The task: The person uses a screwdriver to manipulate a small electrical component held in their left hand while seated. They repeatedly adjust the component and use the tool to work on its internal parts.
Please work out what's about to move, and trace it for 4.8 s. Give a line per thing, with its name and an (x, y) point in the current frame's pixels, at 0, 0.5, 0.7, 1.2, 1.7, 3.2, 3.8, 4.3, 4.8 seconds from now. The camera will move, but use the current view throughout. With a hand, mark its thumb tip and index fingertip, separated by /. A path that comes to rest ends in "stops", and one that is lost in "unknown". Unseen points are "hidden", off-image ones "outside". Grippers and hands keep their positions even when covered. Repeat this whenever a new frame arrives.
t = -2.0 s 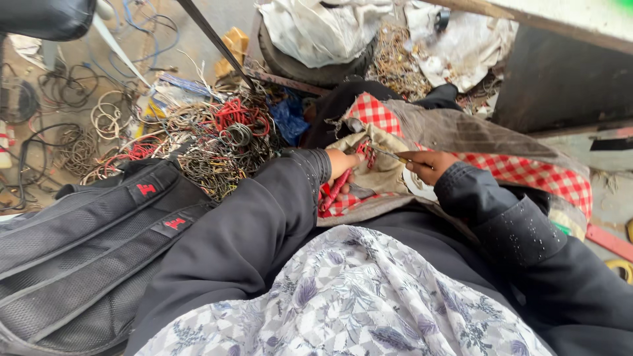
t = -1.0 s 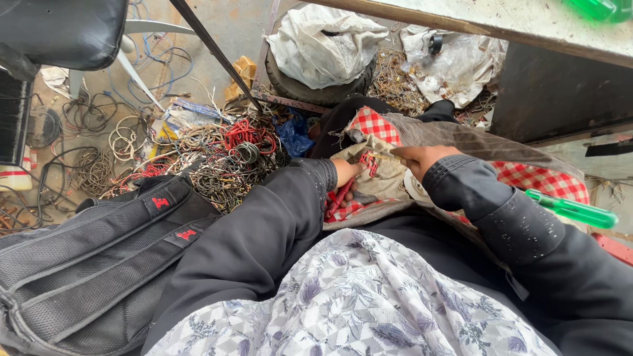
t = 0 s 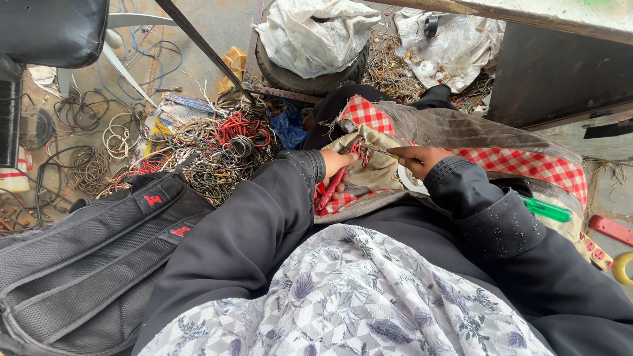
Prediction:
long screwdriver with green handle and yellow shaft: (529, 205) (535, 148) (530, 141) (494, 140) (495, 148) (586, 336) stops
red-handled pliers: (339, 174) (339, 176) (340, 173) (341, 171) (340, 173) (394, 213) (380, 206) (382, 214) (379, 197)
small red electrical component: (361, 153) (359, 152) (361, 152) (358, 147) (359, 147) (443, 203) (423, 211) (423, 216) (424, 210)
left hand: (356, 155)/(344, 179) (357, 154)/(348, 179) (357, 153)/(347, 179) (358, 148)/(350, 175) (358, 152)/(348, 175) (423, 225)/(424, 212) (416, 218)/(417, 204) (415, 221)/(415, 210) (413, 210)/(414, 200)
right hand: (399, 161)/(391, 151) (397, 151)/(388, 145) (395, 149)/(388, 141) (403, 150)/(387, 135) (408, 155)/(389, 135) (469, 204)/(468, 206) (439, 222)/(434, 201) (434, 225)/(434, 210) (432, 219)/(440, 210)

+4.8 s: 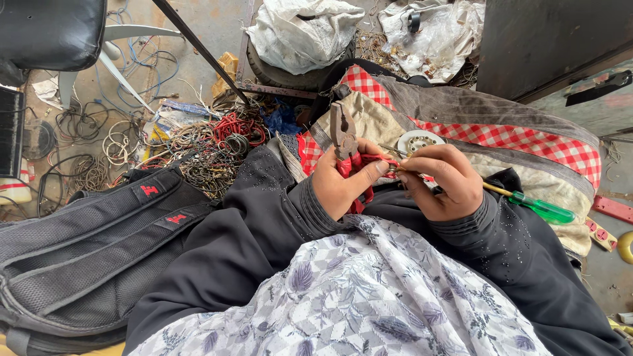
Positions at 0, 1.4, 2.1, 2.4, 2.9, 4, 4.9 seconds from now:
red-handled pliers: (347, 156) (344, 147) (372, 175) (370, 172) (373, 173) (373, 176) (376, 178)
small red electrical component: (392, 165) (399, 155) (400, 162) (402, 155) (405, 159) (403, 156) (400, 159)
left hand: (381, 166)/(383, 158) (363, 146)/(369, 148) (377, 189)/(383, 166) (377, 193)/(374, 158) (374, 191)/(380, 166) (381, 190)/(388, 157) (386, 196)/(388, 179)
right hand: (401, 174)/(405, 161) (416, 154)/(421, 144) (415, 163)/(415, 155) (415, 163)/(413, 153) (421, 158)/(418, 151) (418, 154)/(418, 141) (412, 158)/(410, 149)

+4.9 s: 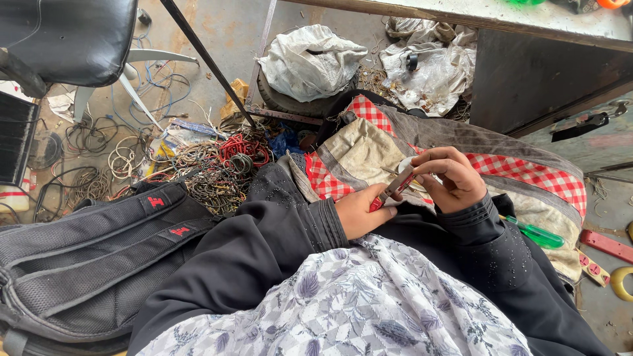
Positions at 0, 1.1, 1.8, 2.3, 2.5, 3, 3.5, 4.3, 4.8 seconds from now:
long screwdriver with green handle and yellow shaft: (505, 220) (465, 216) (446, 245) (438, 256) (436, 256) (433, 256) (447, 256) (454, 207) (410, 200)
red-handled pliers: (383, 197) (348, 160) (342, 175) (347, 186) (348, 186) (347, 186) (353, 188) (340, 163) (327, 167)
small red electrical component: (407, 179) (371, 120) (371, 151) (378, 163) (380, 164) (379, 164) (389, 173) (357, 142) (347, 142)
left hand: (392, 214)/(394, 199) (376, 181)/(368, 163) (358, 178)/(352, 172) (370, 192)/(357, 184) (372, 194)/(358, 187) (371, 197)/(365, 179) (358, 196)/(367, 181) (349, 180)/(344, 171) (344, 176)/(335, 178)
right hand: (418, 178)/(416, 170) (501, 245)/(498, 224) (501, 300)/(477, 282) (490, 295)/(466, 294) (490, 296)/(465, 294) (487, 297)/(464, 296) (503, 299)/(475, 294) (489, 270)/(486, 236) (442, 241)/(431, 216)

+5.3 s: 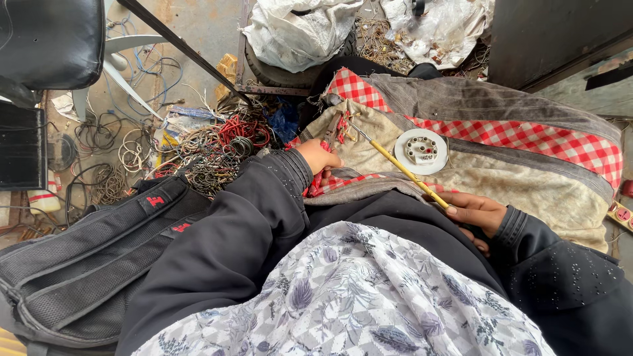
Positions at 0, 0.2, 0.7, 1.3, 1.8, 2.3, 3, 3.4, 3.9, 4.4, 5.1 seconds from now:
long screwdriver with green handle and yellow shaft: (411, 176) (412, 176) (484, 164) (453, 164) (418, 173) stops
red-handled pliers: (322, 155) (321, 155) (317, 153) (315, 149) (317, 150) (313, 151) (308, 156) stops
left hand: (342, 162)/(334, 160) (341, 163)/(333, 158) (338, 157)/(323, 166) (338, 154)/(322, 166) (338, 149)/(326, 160) (330, 149)/(319, 161) stops
right hand: (451, 210)/(431, 195) (452, 207)/(425, 197) (497, 230)/(486, 201) (505, 227)/(503, 198) (483, 221)/(469, 205) (474, 216)/(458, 207) (471, 208)/(453, 200) (473, 207)/(454, 200) (476, 206)/(457, 199) stops

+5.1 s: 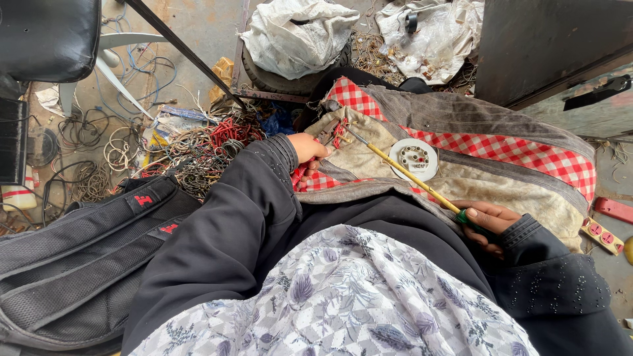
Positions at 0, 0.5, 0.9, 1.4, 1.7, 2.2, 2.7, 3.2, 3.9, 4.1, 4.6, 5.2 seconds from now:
long screwdriver with green handle and yellow shaft: (414, 179) (423, 170) (426, 160) (421, 175) (416, 184) (435, 203) (440, 215) stops
red-handled pliers: (311, 156) (313, 151) (314, 148) (315, 152) (312, 155) (308, 150) (368, 176) (374, 188) (380, 188) (381, 191) (380, 185) (377, 181)
small red electrical component: (339, 132) (336, 134) (335, 131) (341, 137) (338, 138) (327, 120) (402, 133) (412, 154) (425, 159) (427, 162) (459, 141) (439, 155)
left hand: (329, 151)/(320, 164) (327, 153)/(319, 167) (327, 152)/(318, 164) (329, 155)/(319, 163) (329, 158)/(319, 168) (317, 154)/(313, 156) (385, 186)/(389, 179) (387, 207)/(390, 186) (372, 207)/(389, 187) (372, 208)/(393, 190) (372, 206)/(390, 183) (371, 199)/(384, 185)
right hand: (473, 212)/(452, 206) (470, 187)/(455, 188) (474, 186)/(463, 173) (478, 197)/(458, 200) (471, 216)/(459, 198) (473, 230)/(467, 207) (421, 190)/(428, 147) (419, 157)/(423, 145) (431, 163)/(430, 153) (434, 164)/(430, 157) (469, 146)/(470, 121) (448, 151)/(446, 140)

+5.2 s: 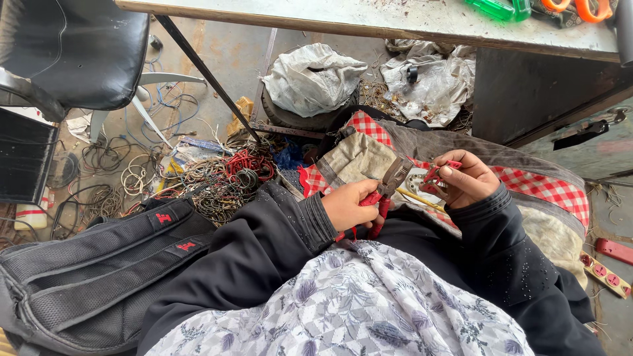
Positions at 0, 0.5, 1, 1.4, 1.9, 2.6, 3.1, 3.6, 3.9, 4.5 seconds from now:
red-handled pliers: (382, 196) (382, 196) (386, 196) (389, 200) (393, 205) (393, 205) (390, 208) (344, 155) (355, 168) (339, 173)
small red electrical component: (437, 173) (432, 179) (422, 186) (420, 189) (422, 193) (424, 191) (418, 195) (355, 119) (369, 138) (342, 146)
left hand: (376, 212)/(388, 200) (378, 212)/(388, 200) (383, 216)/(398, 193) (380, 218)/(399, 188) (381, 225)/(404, 193) (391, 225)/(408, 196) (400, 238)/(393, 232) (367, 160)/(360, 165) (374, 173)/(368, 178) (354, 166)/(349, 179)
right hand: (445, 169)/(442, 160) (443, 169)/(439, 160) (439, 178)/(437, 170) (434, 188)/(434, 180) (435, 184)/(434, 177) (432, 185)/(441, 173) (422, 190)/(425, 175) (461, 233)/(464, 211) (471, 239)/(474, 222) (466, 235)/(468, 218)

